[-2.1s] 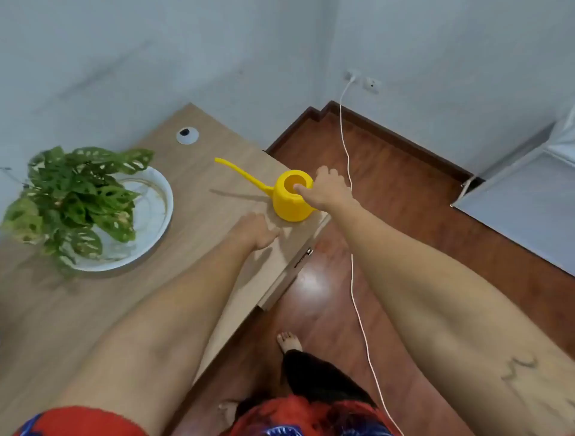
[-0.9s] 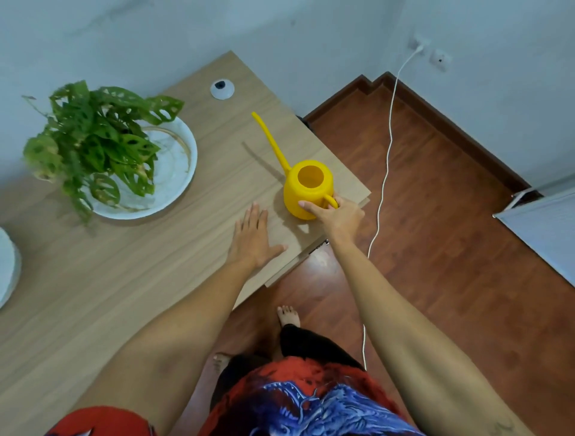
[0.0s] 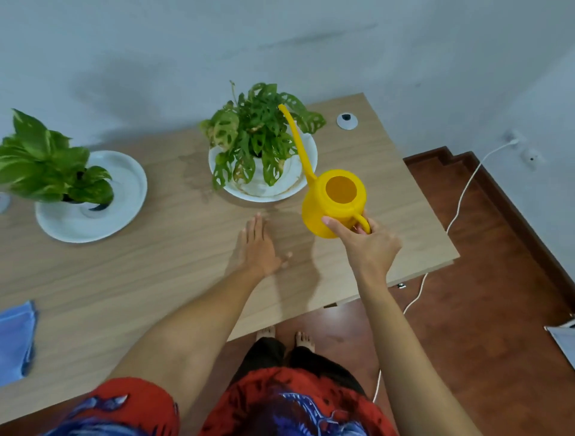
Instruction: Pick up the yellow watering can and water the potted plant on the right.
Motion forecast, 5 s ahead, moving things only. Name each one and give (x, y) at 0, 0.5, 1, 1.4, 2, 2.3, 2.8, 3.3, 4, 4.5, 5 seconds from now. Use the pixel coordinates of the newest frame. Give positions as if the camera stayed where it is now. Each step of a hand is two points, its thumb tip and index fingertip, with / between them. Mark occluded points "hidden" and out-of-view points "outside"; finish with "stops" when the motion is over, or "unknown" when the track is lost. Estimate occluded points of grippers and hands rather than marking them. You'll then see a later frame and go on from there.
yellow watering can: (333, 204) (296, 201) (282, 197) (277, 193) (275, 182) (274, 175) (277, 170) (288, 172) (287, 170) (289, 172) (293, 178)
left hand: (291, 250)/(263, 217) (270, 252)/(242, 217) (272, 259)/(243, 217) stops
right hand: (325, 215)/(344, 228) (289, 211)/(314, 232) (280, 203)/(308, 228) (273, 196)/(299, 217) (271, 184)/(300, 206) (269, 176)/(299, 197) (275, 172)/(303, 189) (286, 173)/(315, 195) (285, 169)/(313, 188) (285, 172)/(316, 194) (290, 180)/(320, 202)

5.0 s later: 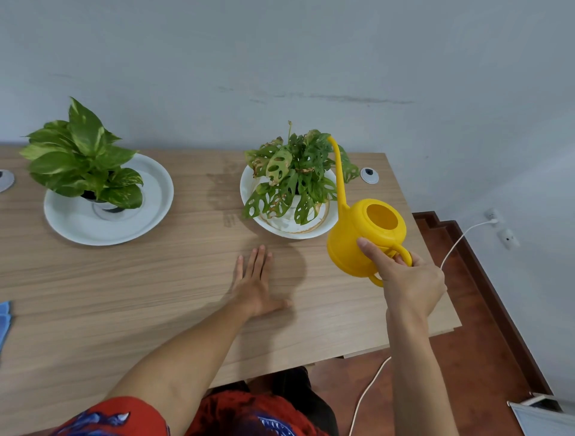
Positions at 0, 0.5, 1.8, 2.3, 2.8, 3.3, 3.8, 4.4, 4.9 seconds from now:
yellow watering can: (366, 236) (366, 246) (347, 251) (341, 244) (346, 228) (356, 218) (368, 225) (365, 236) (298, 220)
left hand: (293, 300)/(267, 250) (294, 299)/(267, 250) (292, 300)/(266, 250) (293, 300)/(267, 250) (293, 300)/(266, 250) (292, 299)/(267, 250) (294, 299)/(266, 250) (287, 299)/(266, 251) (235, 291)/(201, 254)
right hand: (359, 237)/(383, 263) (360, 247)/(382, 279) (340, 257)/(359, 275) (334, 249)/(353, 268) (340, 230)/(360, 251) (351, 216)/(373, 237) (364, 223)/(383, 245) (361, 240)/(378, 263) (294, 226)/(318, 239)

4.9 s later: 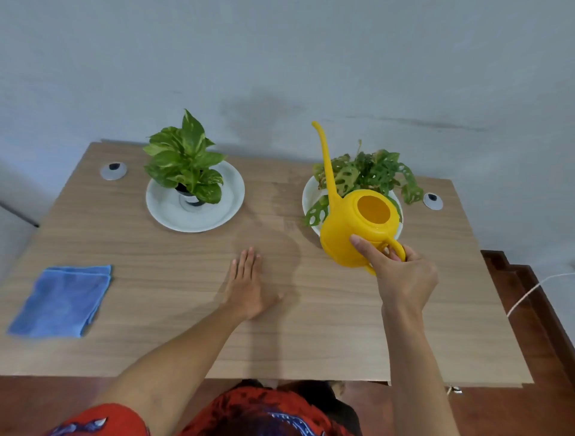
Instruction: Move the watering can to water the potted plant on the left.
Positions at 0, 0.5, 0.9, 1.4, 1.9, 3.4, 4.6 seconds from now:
yellow watering can: (358, 227) (269, 220) (241, 219) (232, 221) (222, 215) (222, 188) (248, 198)
left hand: (283, 291)/(255, 253) (223, 285)/(179, 258) (222, 297)/(166, 265) (223, 305)/(167, 264) stops
right hand: (354, 232)/(375, 248) (266, 226)/(300, 245) (235, 223)/(270, 238) (224, 222)/(260, 235) (218, 217)/(255, 232) (211, 185)/(250, 200) (241, 196)/(275, 210)

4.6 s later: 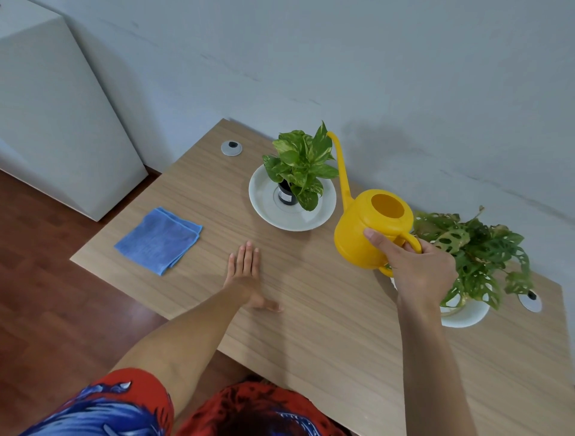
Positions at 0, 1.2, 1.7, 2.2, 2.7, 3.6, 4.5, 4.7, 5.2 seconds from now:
yellow watering can: (372, 228) (373, 257) (362, 254) (357, 251) (354, 241) (347, 224) (350, 206) (351, 204) (360, 207)
right hand: (369, 224)/(391, 250) (369, 258)/(391, 281) (359, 254)/(381, 279) (353, 251)/(377, 275) (352, 240)/(377, 266) (343, 221)/(368, 243) (345, 200)/(370, 221) (346, 196)/(370, 215) (357, 200)/(377, 220)

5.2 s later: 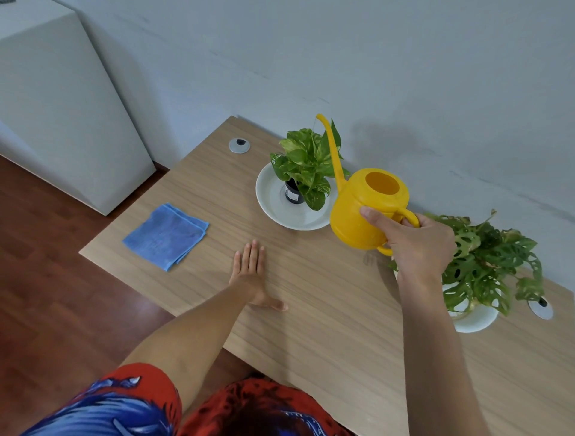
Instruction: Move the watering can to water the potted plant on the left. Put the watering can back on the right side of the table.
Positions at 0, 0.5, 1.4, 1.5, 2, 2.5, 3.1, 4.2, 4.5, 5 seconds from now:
yellow watering can: (368, 209) (373, 224) (411, 268) (423, 280) (510, 384) outside outside stops
left hand: (290, 307)/(259, 245) (290, 308)/(258, 245) (297, 304)/(287, 261) (311, 308)/(303, 268) (411, 388)/(394, 332) outside/(475, 399) outside/(483, 410) (420, 394)/(406, 354) (346, 362)/(336, 326) (250, 288)/(244, 262)
right hand: (366, 201)/(385, 222) (371, 221)/(392, 244) (413, 286)/(431, 308) (427, 300)/(439, 314) (527, 413)/outside outside outside (471, 409)/(471, 398) (375, 359)/(377, 347) (269, 295)/(282, 284)

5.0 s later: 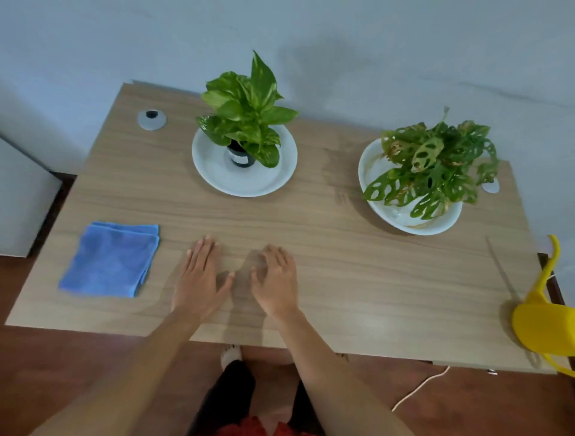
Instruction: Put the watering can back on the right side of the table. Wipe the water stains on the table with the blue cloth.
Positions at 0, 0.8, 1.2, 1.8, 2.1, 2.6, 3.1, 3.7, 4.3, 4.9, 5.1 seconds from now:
blue cloth: (111, 260) (120, 257) (197, 251) (288, 222) (310, 208) (332, 227) (356, 247) (421, 260) (426, 259) (486, 234) (482, 216)
left hand: (232, 271)/(214, 247) (149, 250)/(139, 231) (227, 248)/(216, 228) (318, 220)/(308, 201) (340, 207)/(330, 188) (363, 226)/(353, 206) (386, 249)/(379, 227) (447, 269)/(444, 243) (412, 259)/(398, 244) (441, 259)/(433, 233) (440, 260)/(429, 234)
right hand: (255, 270)/(263, 253) (238, 251)/(241, 231) (303, 263)/(306, 251) (429, 266)/(444, 257) (438, 268)/(456, 260) (437, 268)/(456, 260) (448, 267)/(457, 260) (483, 288)/(484, 276) (424, 249)/(436, 235) (477, 222)/(491, 213) (472, 204)/(483, 193)

